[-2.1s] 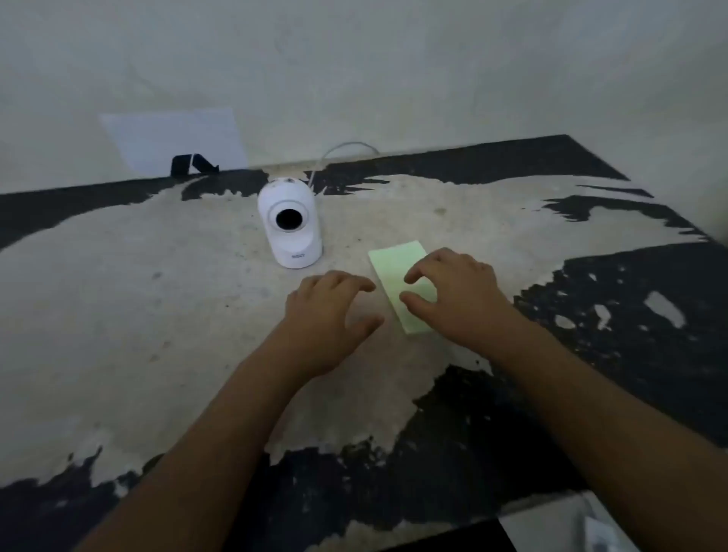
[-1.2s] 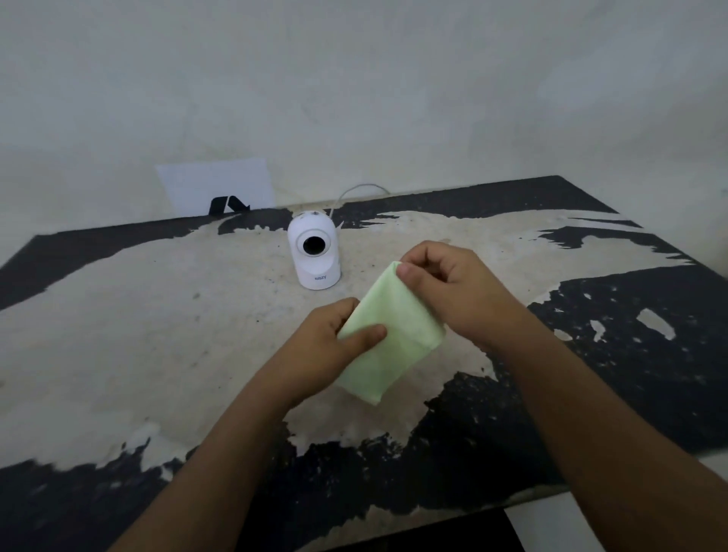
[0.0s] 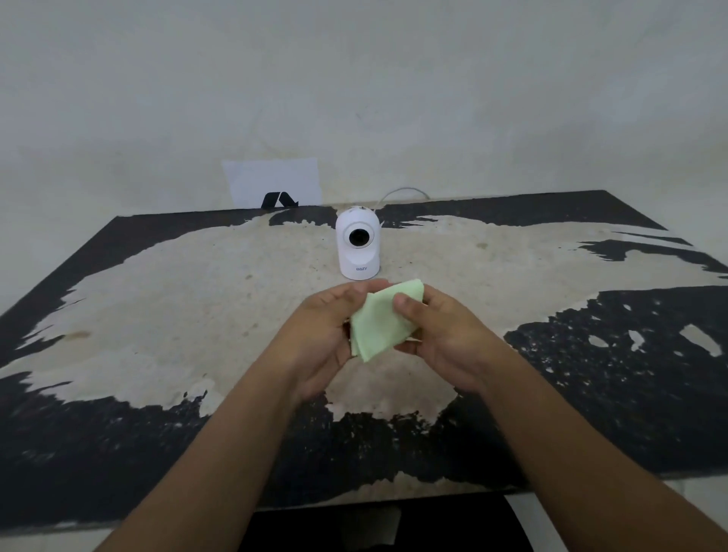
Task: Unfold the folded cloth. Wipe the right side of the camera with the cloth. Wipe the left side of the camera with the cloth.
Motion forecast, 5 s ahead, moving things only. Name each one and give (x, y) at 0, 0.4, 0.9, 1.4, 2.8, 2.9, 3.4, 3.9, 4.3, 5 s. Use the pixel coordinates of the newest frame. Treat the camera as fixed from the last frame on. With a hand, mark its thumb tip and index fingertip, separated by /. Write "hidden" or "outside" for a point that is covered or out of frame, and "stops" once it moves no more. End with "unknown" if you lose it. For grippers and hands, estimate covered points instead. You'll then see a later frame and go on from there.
light green cloth: (383, 320) (391, 284) (387, 250) (372, 222) (379, 241) (379, 256) (373, 257) (312, 257) (336, 246) (336, 241)
left hand: (357, 289)/(385, 288) (341, 258)/(354, 256) (371, 275)/(337, 238) (364, 266)/(337, 242) (366, 266)/(338, 243) (368, 269)/(338, 245) (327, 253)/(332, 240) (308, 248)/(311, 255) (350, 254)/(354, 234) (348, 247)/(350, 222)
right hand: (388, 300)/(379, 295) (397, 274)/(391, 263) (388, 242)/(377, 244) (354, 208)/(371, 206) (349, 252)/(375, 231) (368, 267)/(377, 247) (384, 256)/(366, 244) (379, 224)/(382, 215) (370, 221)/(370, 219) (371, 224)/(372, 220)

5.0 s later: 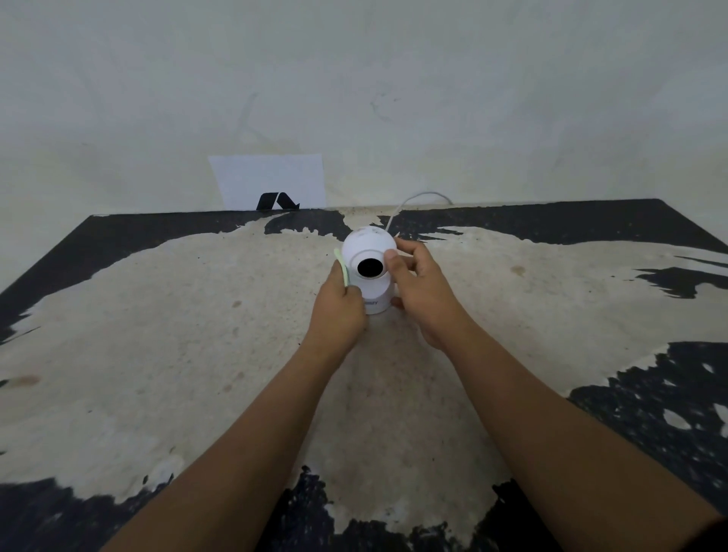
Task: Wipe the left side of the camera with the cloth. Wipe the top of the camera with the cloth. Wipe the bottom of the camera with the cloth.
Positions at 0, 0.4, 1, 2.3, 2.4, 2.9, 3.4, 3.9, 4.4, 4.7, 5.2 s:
light green cloth: (342, 270) (343, 272) (353, 302) (363, 220) (357, 234) (378, 231) (365, 232) (343, 240) (409, 272) (391, 313) (366, 290)
left hand: (357, 280)/(361, 245) (364, 277)/(366, 252) (349, 307)/(363, 295) (388, 310)/(347, 261) (389, 305)/(349, 260) (382, 297)/(347, 262) (381, 296)/(348, 263) (378, 293)/(353, 266) (382, 305)/(343, 270) (351, 295)/(336, 274) (349, 278)/(344, 270)
right hand: (387, 250)/(388, 242) (387, 250)/(388, 241) (388, 251)/(389, 241) (371, 227)/(366, 220) (357, 246)/(351, 232) (361, 227)/(365, 225) (340, 218)/(346, 229) (316, 247)/(333, 242) (405, 284)/(399, 273) (398, 305)/(389, 304) (399, 232)/(391, 230)

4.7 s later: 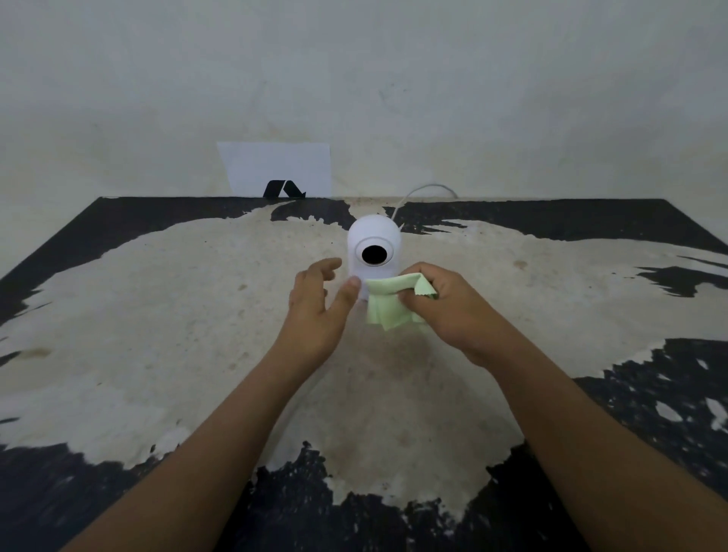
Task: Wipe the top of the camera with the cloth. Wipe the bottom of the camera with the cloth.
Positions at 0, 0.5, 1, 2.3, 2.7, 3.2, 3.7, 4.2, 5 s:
light green cloth: (395, 299) (370, 277) (392, 290) (396, 292) (378, 293) (376, 309) (373, 304) (389, 296) (387, 301)
left hand: (356, 281)/(342, 261) (354, 265)/(349, 257) (383, 269)/(350, 246) (390, 272)/(350, 238) (375, 275)/(354, 250) (349, 295)/(341, 293) (365, 284)/(366, 292) (349, 224)/(362, 228) (349, 226)/(363, 236)
right hand: (401, 291)/(393, 290) (405, 221)/(397, 219) (387, 218)/(383, 218) (389, 220)/(383, 218) (386, 220)/(382, 218) (386, 220)/(382, 215) (369, 310)/(375, 288) (387, 290)/(406, 266) (378, 289)/(395, 244)

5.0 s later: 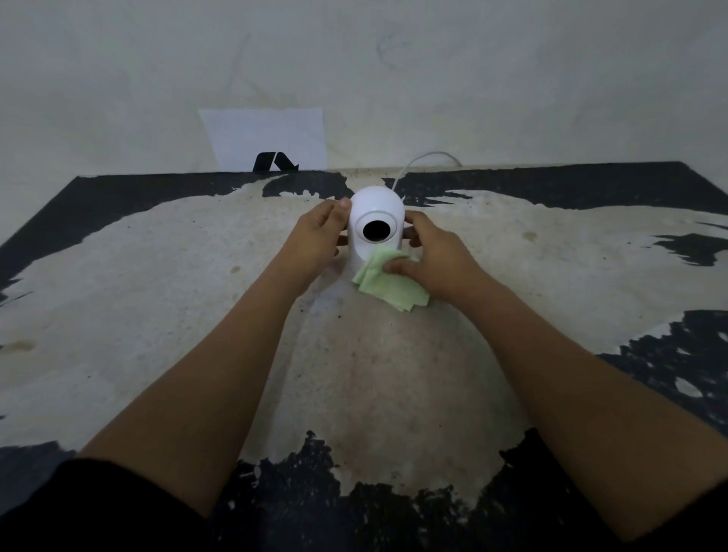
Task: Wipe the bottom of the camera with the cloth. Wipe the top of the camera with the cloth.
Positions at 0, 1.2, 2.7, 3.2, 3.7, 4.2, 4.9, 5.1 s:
light green cloth: (389, 280) (408, 255) (396, 234) (371, 234) (362, 237) (389, 257) (361, 194) (375, 181)
left hand: (346, 200)/(362, 210) (344, 198)/(362, 208) (397, 233)/(356, 201) (367, 222)/(353, 203) (361, 222)/(351, 204) (399, 241)/(356, 199) (352, 170)/(354, 188) (343, 149)/(353, 166)
right hand: (380, 267)/(396, 218) (404, 248)/(410, 249) (384, 188)/(380, 188) (384, 188)/(378, 190) (383, 188)/(377, 188) (383, 189)/(379, 188) (378, 163)/(378, 155) (395, 159)/(404, 165)

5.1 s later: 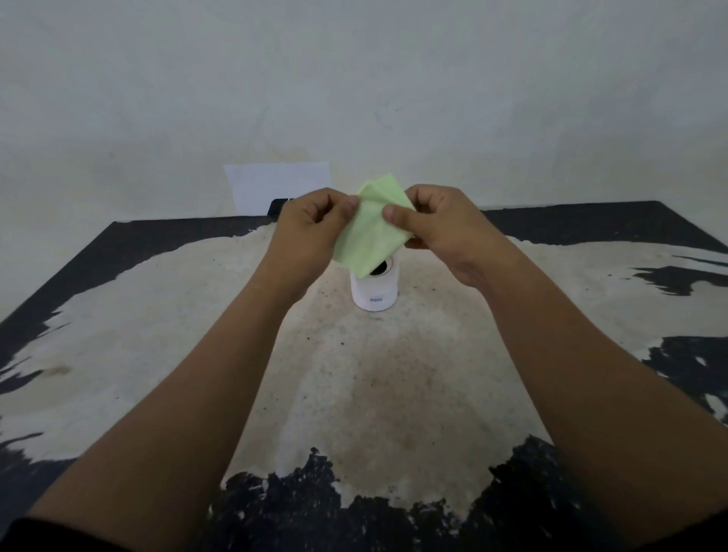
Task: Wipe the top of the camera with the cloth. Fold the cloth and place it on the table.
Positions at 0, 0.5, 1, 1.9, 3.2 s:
light green cloth: (371, 225) (371, 226) (369, 228) (419, 322) (468, 334)
left hand: (344, 201)/(352, 214) (359, 238)/(341, 228) (356, 237)/(337, 230) (353, 244)/(337, 237) (461, 276)/(468, 287)
right hand: (387, 208)/(395, 212) (366, 231)/(369, 235) (397, 211)/(365, 241) (425, 308)/(419, 319) (497, 341)/(468, 334)

